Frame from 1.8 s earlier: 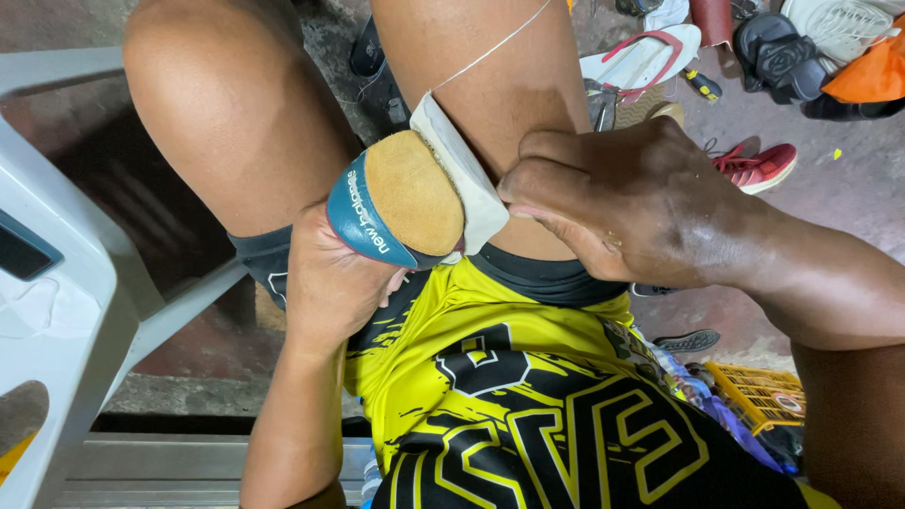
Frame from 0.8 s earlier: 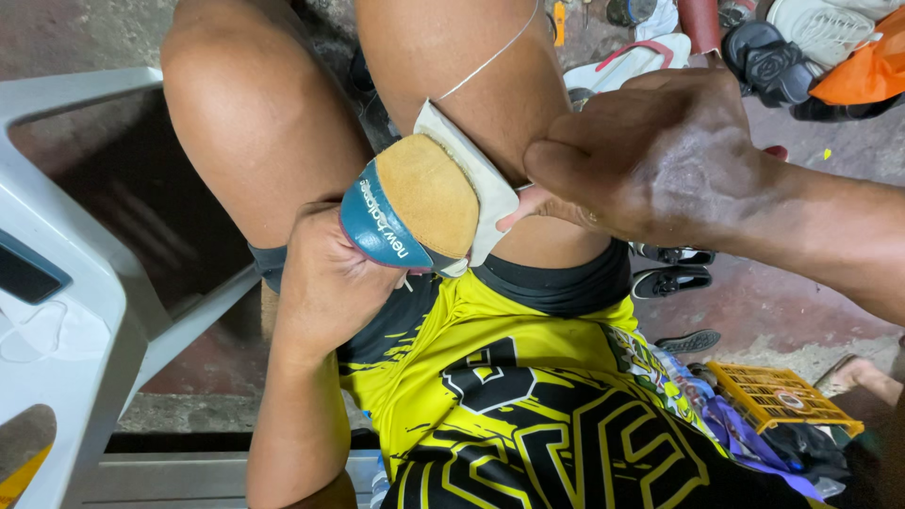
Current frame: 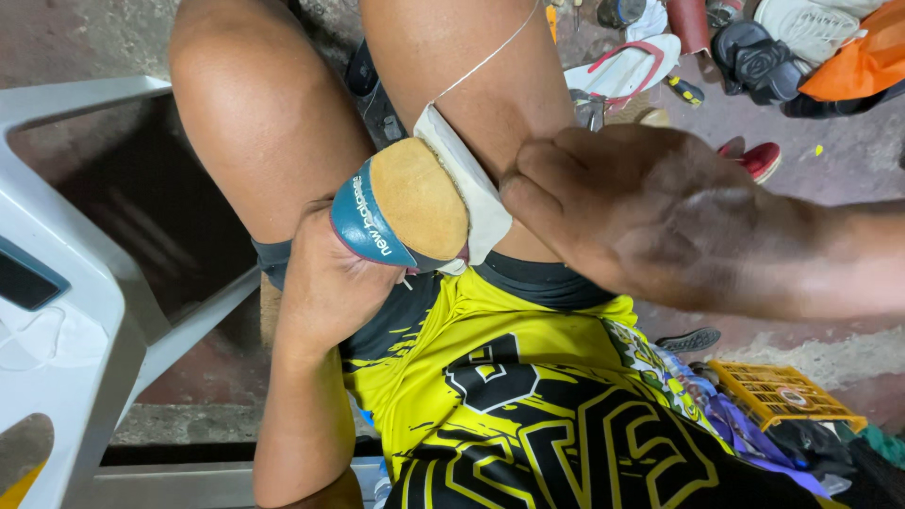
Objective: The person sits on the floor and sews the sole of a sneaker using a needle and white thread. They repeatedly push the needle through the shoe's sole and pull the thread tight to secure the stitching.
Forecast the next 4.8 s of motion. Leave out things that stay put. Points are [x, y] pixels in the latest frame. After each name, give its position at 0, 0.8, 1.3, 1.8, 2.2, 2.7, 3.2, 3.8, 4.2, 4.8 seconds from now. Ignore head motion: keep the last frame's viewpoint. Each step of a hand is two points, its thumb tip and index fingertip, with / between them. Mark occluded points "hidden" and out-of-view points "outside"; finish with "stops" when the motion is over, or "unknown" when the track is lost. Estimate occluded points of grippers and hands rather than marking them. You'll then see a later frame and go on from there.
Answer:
tan and teal New Balance sneaker: [419, 197] [410, 193] [378, 206] [416, 164] [437, 174] [400, 191] [383, 191] [380, 174] [400, 203] [410, 199]
stitching awl needle: hidden [513, 174] [576, 164] [530, 205] [505, 225] [587, 240] [558, 242] [522, 244] [525, 200] [535, 175]
white thread: [488, 59] [489, 51] [518, 184] [518, 188] [444, 222] [529, 212] [533, 176] [499, 266] [497, 214] [334, 263]
left hand: [411, 242]/[417, 236] [407, 234]/[406, 240] [320, 265]/[320, 240] [530, 209]/[529, 189] [434, 240]/[409, 208] [530, 271]/[529, 163] [552, 274]/[479, 144] [488, 273]/[438, 209] [387, 246]/[390, 242] [269, 265]/[264, 322]
right hand: [568, 227]/[554, 206] [533, 210]/[580, 168] [571, 177]/[651, 155] [548, 227]/[598, 186] [500, 234]/[508, 218] [543, 276]/[546, 248] unknown

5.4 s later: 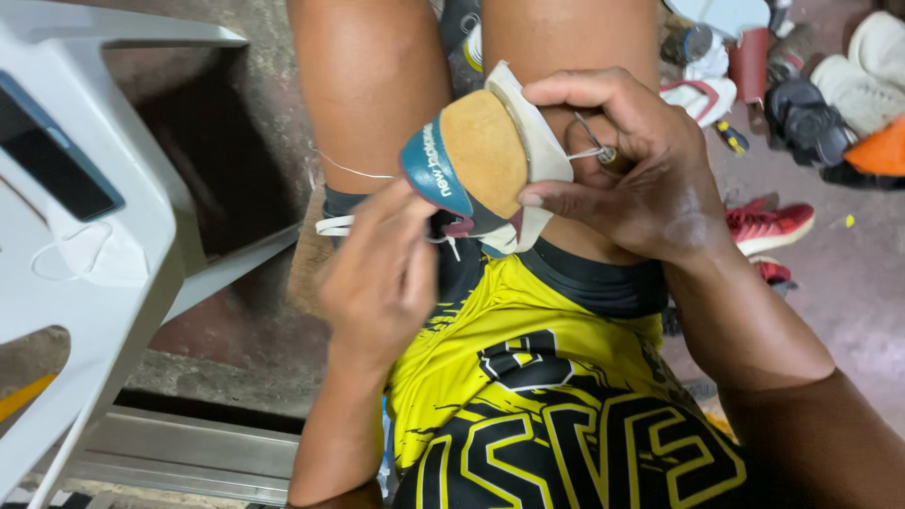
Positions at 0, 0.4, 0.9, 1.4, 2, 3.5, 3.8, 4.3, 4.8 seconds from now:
tan and teal New Balance sneaker: [482, 158] [463, 169] [451, 169] [491, 193] [480, 183] [465, 180] [479, 186] [497, 175] [492, 172]
stitching awl needle: [602, 154] [606, 179] [586, 180] [556, 250] [648, 171] [556, 214] [555, 213] [569, 201] [554, 200]
white thread: [353, 171] [565, 173] [565, 177] [400, 183] [594, 139] stops
left hand: [407, 222]/[414, 201] [448, 190]/[441, 186] [430, 205]/[424, 187] [499, 230]/[504, 208] [481, 250]/[486, 218] [493, 235]/[487, 203] [516, 242]/[498, 200] [521, 239]/[496, 207] [511, 228]/[504, 208]
right hand: [521, 198]/[537, 96] [557, 239]/[560, 88] [560, 206]/[583, 174] [511, 235]/[544, 234] [658, 166]/[610, 176] [612, 240]/[572, 207] [610, 229]/[582, 209] [610, 219]/[587, 195] [596, 212]/[574, 195]

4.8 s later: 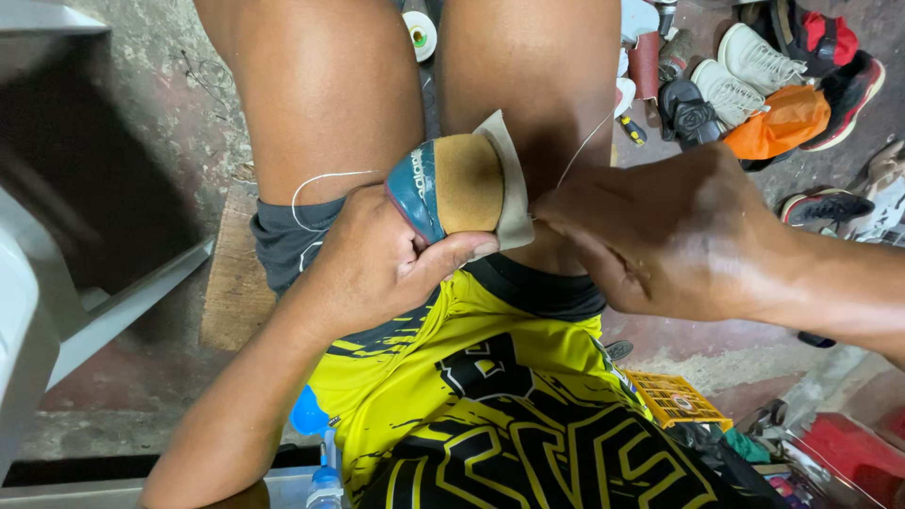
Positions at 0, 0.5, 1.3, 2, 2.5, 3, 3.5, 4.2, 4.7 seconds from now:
tan and teal New Balance sneaker: [464, 184] [463, 177] [497, 184] [504, 191] [520, 164] [440, 191] [434, 183] [438, 173] [417, 180]
stitching awl needle: [533, 215] [576, 207] [639, 195] hidden hidden hidden [553, 199] [580, 171] [598, 153]
white thread: [580, 148] [580, 148] [337, 198] hidden hidden hidden [610, 130] [584, 150] [565, 165]
left hand: [489, 247]/[477, 223] [488, 245]/[476, 220] [463, 244]/[454, 227] [471, 260]/[471, 234] [444, 206]/[466, 221] [423, 227]/[432, 243] [430, 221]/[436, 230] [432, 220]/[428, 235] [412, 217]/[414, 223]
right hand: [577, 228]/[558, 211] [553, 211]/[568, 212] [598, 208]/[598, 199] [602, 210]/[599, 203] [539, 196]/[533, 186] [562, 228]/[572, 212] [560, 219]/[585, 203] [596, 192]/[590, 174] [566, 188]/[661, 152]

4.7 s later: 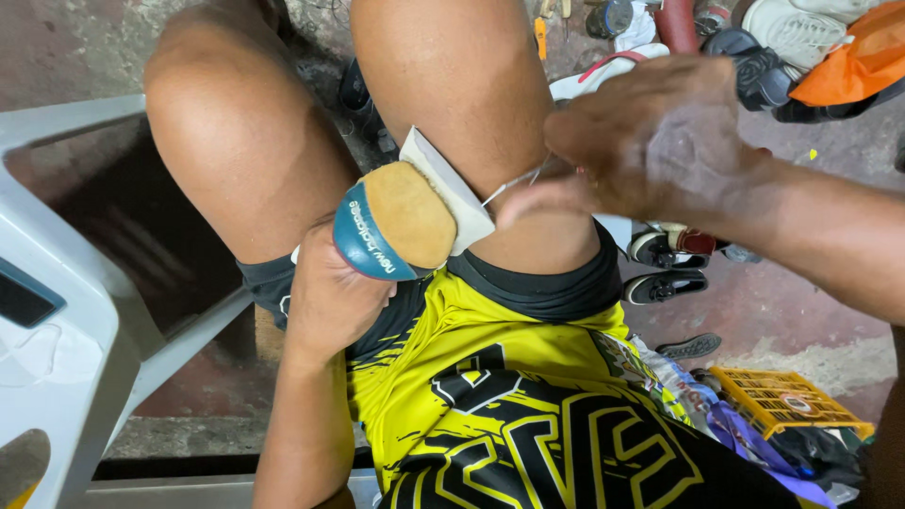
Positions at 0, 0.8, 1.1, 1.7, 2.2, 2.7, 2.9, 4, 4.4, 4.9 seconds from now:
tan and teal New Balance sneaker: [409, 213] [361, 205] [389, 177] [365, 203] [358, 204] [376, 181] [393, 216] [396, 214] [415, 206] [403, 212]
stitching awl needle: [543, 167] [553, 175] [559, 218] [529, 231] [526, 234] [524, 236] [592, 202] [495, 195] [511, 190] [514, 201]
white thread: [509, 185] [492, 198] [467, 216] [485, 245] [482, 199] [498, 245] [516, 211] [277, 293] [497, 179] [470, 205]
left hand: [398, 250]/[401, 255] [491, 221]/[484, 200] [452, 227]/[442, 217] [516, 263]/[460, 150] [526, 278]/[435, 149] [476, 269]/[420, 196] [291, 265]/[294, 268] [171, 311]/[162, 343] [398, 251]/[377, 236] [388, 243]/[372, 248]
right hand: [520, 205]/[606, 153] [530, 206]/[579, 171] [521, 294]/[500, 203] [500, 259]/[505, 231] [597, 164]/[602, 154] [537, 241]/[512, 192] [581, 239]/[540, 163] [444, 242]/[410, 155] [459, 238]/[428, 154] [481, 260]/[456, 116]

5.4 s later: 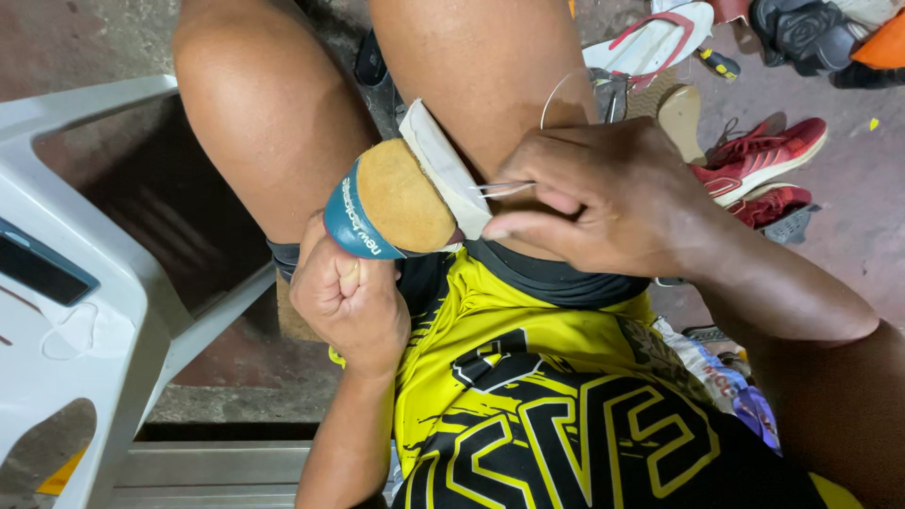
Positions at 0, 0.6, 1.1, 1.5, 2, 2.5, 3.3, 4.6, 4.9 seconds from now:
tan and teal New Balance sneaker: [404, 194] [404, 203] [399, 211] [384, 199] [394, 209] [419, 214] [431, 218] [478, 202] [472, 206]
stitching awl needle: [520, 187] [483, 246] [473, 228] [469, 234] [464, 240] [494, 233] [495, 237] [611, 186] [618, 184]
white thread: [495, 188] [530, 147] [530, 147] [530, 147] [530, 147] [530, 147] [530, 147] [296, 280] [312, 271]
left hand: [387, 223]/[372, 254] [416, 237]/[405, 209] [416, 261]/[403, 231] [416, 240]/[413, 215] [405, 263]/[403, 240] [447, 261]/[435, 232] [458, 270]/[440, 234] [374, 280]/[367, 267] [444, 260]/[420, 258]
right hand: [503, 232]/[513, 176] [438, 256]/[484, 242] [420, 241]/[459, 228] [611, 102]/[571, 103] [510, 247]/[470, 223] [558, 243]/[509, 222] [551, 240]/[509, 229] [587, 196]/[579, 190] [591, 196]/[582, 190]

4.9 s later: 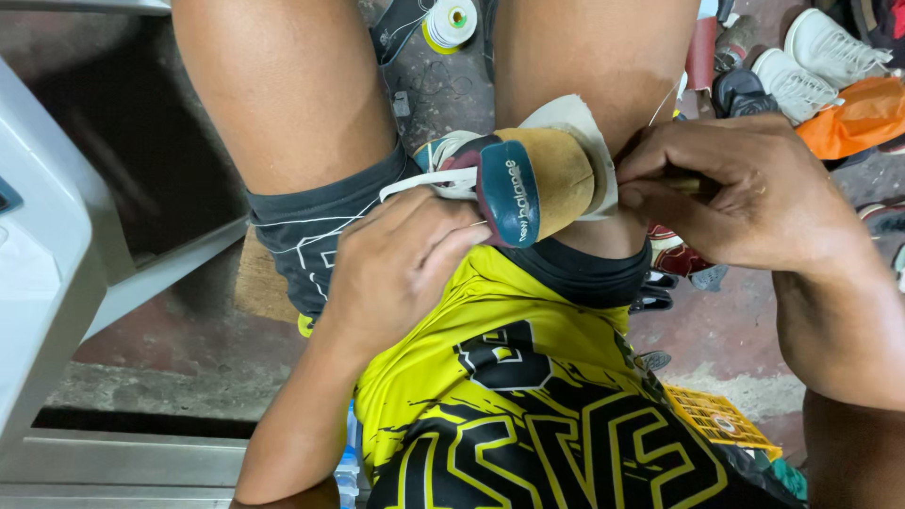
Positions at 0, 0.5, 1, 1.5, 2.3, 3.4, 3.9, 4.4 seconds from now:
tan and teal New Balance sneaker: [526, 181] [510, 176] [482, 186] [488, 182] [455, 182] [524, 142] [493, 146] [479, 151]
stitching awl needle: [676, 184] [632, 193] [576, 195] [596, 184] [624, 167] [628, 216] [519, 231] [544, 214]
white thread: [322, 226] [310, 238] [634, 113] [630, 110] [562, 192] [547, 212] [539, 259] [517, 194]
left hand: [481, 235]/[455, 229] [448, 204]/[461, 189] [462, 211]/[455, 232] [469, 212]/[464, 208] [449, 208]/[453, 210] [509, 216]/[508, 167] [601, 260]/[600, 105] [606, 266]/[580, 99]
right hand: [643, 192]/[637, 184] [621, 194]/[606, 187] [605, 205]/[609, 201] [612, 218]/[601, 189] [618, 200]/[709, 158] [578, 249]/[583, 227] [560, 239]/[569, 203] [717, 141]/[723, 115]

